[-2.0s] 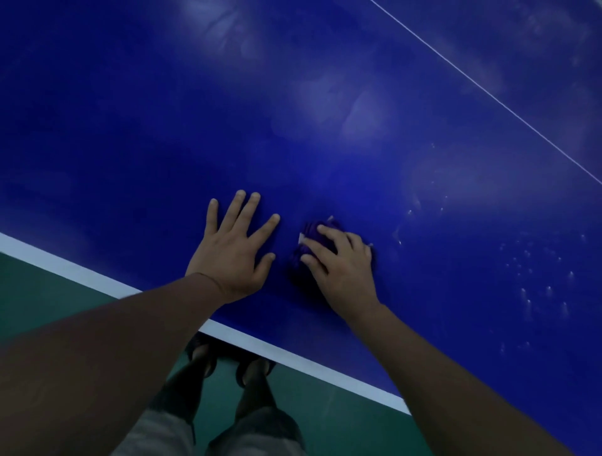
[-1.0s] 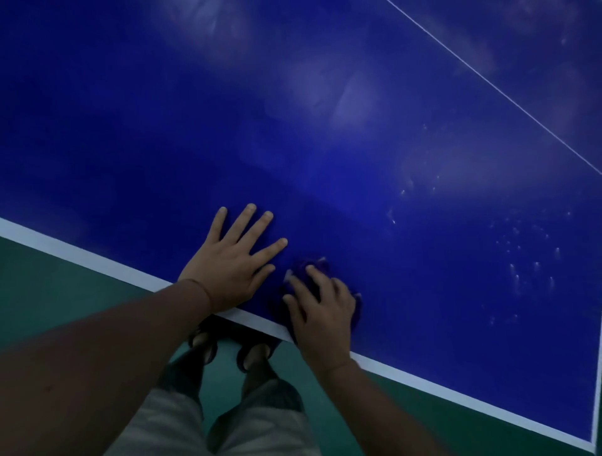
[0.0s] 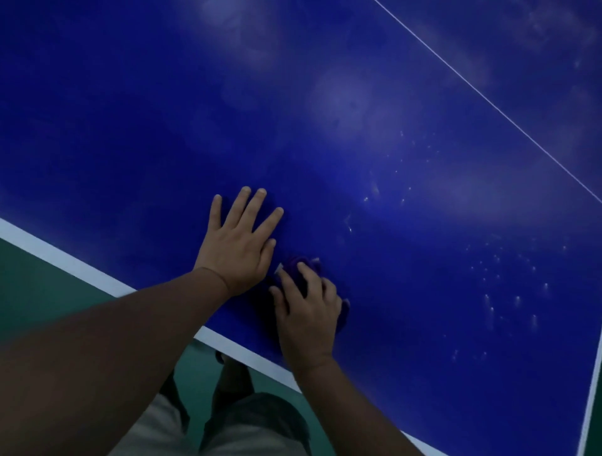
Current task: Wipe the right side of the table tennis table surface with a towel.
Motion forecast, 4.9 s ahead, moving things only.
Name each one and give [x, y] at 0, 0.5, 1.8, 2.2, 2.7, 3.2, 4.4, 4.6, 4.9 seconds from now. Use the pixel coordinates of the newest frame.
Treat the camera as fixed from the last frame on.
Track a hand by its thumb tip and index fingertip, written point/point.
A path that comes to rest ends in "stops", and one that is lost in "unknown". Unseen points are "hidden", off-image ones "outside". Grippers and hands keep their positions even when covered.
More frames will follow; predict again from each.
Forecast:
purple towel: [309, 294] [328, 269] [386, 193] [379, 180] [372, 181] [376, 188] [418, 129] [422, 151] [417, 117]
left hand: [272, 238]/[276, 207] [278, 240]/[278, 208] [325, 183]/[321, 156] [327, 185]/[322, 159] [327, 184]/[322, 159] [330, 185]/[327, 159] [361, 125]/[354, 105] stops
right hand: [276, 286]/[283, 271] [299, 264]/[303, 250] [369, 182]/[373, 172] [359, 170]/[362, 161] [350, 170]/[353, 162] [354, 177]/[359, 169] [400, 115]/[405, 110] [406, 138]/[410, 133] [402, 101]/[406, 97]

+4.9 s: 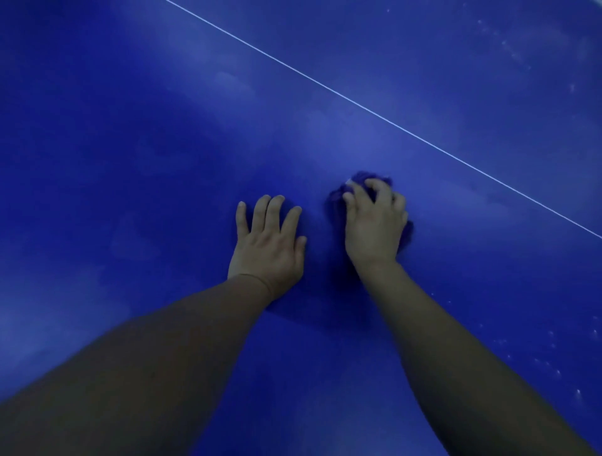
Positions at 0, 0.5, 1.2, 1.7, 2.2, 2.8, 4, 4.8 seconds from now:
purple towel: [373, 210] [375, 199] [387, 191] [406, 185] [411, 173] [433, 196] [443, 175] [452, 208]
left hand: [301, 236]/[291, 208] [311, 197]/[306, 178] [321, 196]/[307, 173] [329, 197]/[317, 164] [331, 197]/[318, 164] [336, 206]/[326, 174] [361, 222]/[345, 185] [362, 223]/[345, 184]
right hand: [350, 196]/[357, 185] [352, 184]/[358, 174] [367, 174]/[374, 167] [393, 161]/[400, 156] [401, 146]/[408, 145] [422, 170]/[428, 168] [432, 147]/[433, 147] [433, 197]/[427, 191]

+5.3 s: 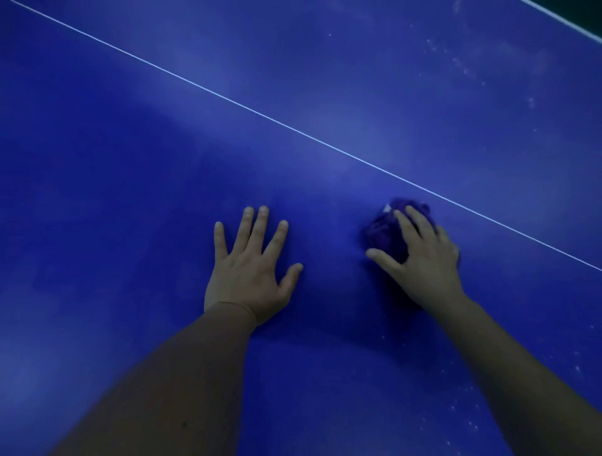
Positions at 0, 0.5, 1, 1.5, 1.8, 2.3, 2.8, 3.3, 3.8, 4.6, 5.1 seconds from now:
purple towel: [410, 239] [405, 236] [393, 277] [382, 327] [352, 361] [323, 393] [319, 414] outside outside outside outside
left hand: [297, 261]/[281, 218] [298, 262]/[282, 217] [299, 267]/[284, 222] [287, 294]/[287, 249] [237, 403]/[237, 345] [232, 417]/[232, 357] [234, 425]/[234, 357] outside/[204, 441] outside/[205, 447] outside outside
right hand: [371, 250]/[397, 215] [379, 233]/[385, 211] [361, 284]/[367, 253] [355, 342]/[352, 306] [317, 377]/[316, 336] [286, 423]/[285, 377] [277, 449]/[281, 395] outside outside outside outside

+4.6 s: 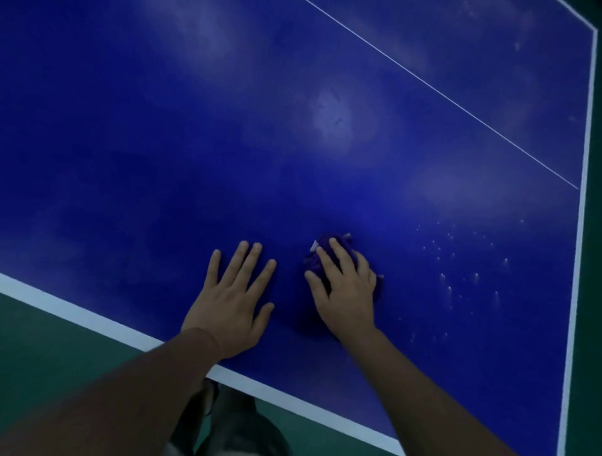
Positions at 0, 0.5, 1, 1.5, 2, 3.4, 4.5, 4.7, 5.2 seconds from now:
purple towel: [342, 269] [334, 312] [316, 350] [346, 364] [380, 349] [426, 268] [435, 221] [425, 201] [433, 177]
left hand: [271, 302]/[268, 259] [270, 307]/[272, 260] [262, 327]/[257, 285] [270, 326]/[263, 283] [335, 321]/[331, 283] [374, 264]/[365, 229] [394, 199]/[387, 166] [393, 197]/[386, 167] [399, 185]/[390, 155]
right hand: [310, 272]/[319, 249] [302, 313]/[316, 289] [278, 356]/[293, 325] [312, 374]/[321, 345] [350, 355]/[355, 331] [404, 263]/[410, 250] [415, 214]/[420, 203] [405, 197]/[407, 186] [414, 171]/[415, 161]

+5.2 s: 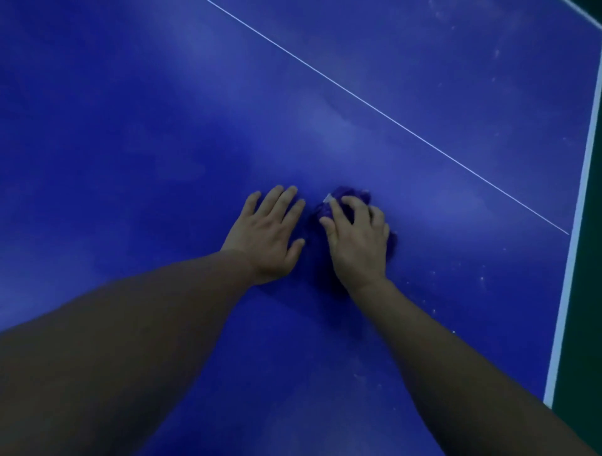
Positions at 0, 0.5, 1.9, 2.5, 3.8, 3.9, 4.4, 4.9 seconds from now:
purple towel: [355, 225] [382, 198] [419, 160] [459, 212] [434, 268] [431, 261] [405, 290] [382, 333]
left hand: [303, 237]/[299, 196] [324, 212]/[320, 170] [360, 202]/[347, 168] [366, 209]/[355, 174] [358, 255]/[352, 219] [348, 289]/[342, 248] [333, 323]/[330, 279] [332, 325]/[332, 277]
right hand: [327, 218]/[337, 202] [357, 188]/[367, 175] [403, 132]/[414, 132] [449, 187]/[457, 183] [412, 266]/[405, 248] [407, 254]/[404, 240] [377, 291]/[376, 269] [353, 342]/[350, 312]

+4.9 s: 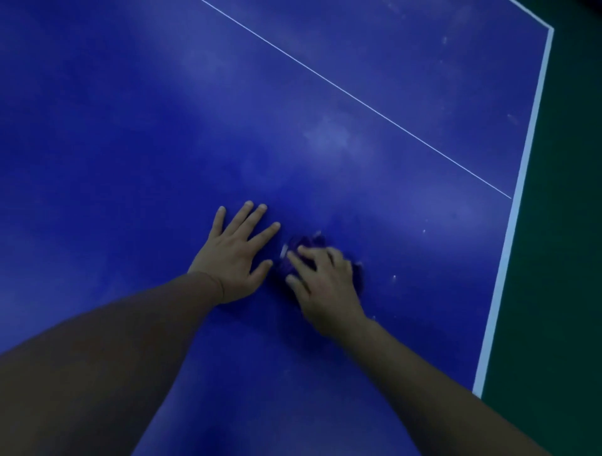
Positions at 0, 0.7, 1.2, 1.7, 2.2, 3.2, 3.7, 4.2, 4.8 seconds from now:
purple towel: [321, 268] [338, 320] [324, 346] [308, 392] [311, 442] outside [366, 442] [378, 420] [367, 387]
left hand: [272, 258]/[276, 219] [242, 333]/[236, 282] [234, 346]/[235, 289] [211, 395]/[214, 343] [210, 406]/[216, 345] [225, 445]/[234, 389] [261, 411]/[256, 359] [262, 406]/[256, 359] [271, 391]/[267, 345]
right hand: [291, 274]/[293, 252] [310, 332]/[311, 305] [292, 361]/[292, 329] [274, 401]/[280, 365] [277, 430]/[288, 395] outside [327, 437]/[340, 401] [342, 413]/[354, 381] [335, 380]/[347, 351]

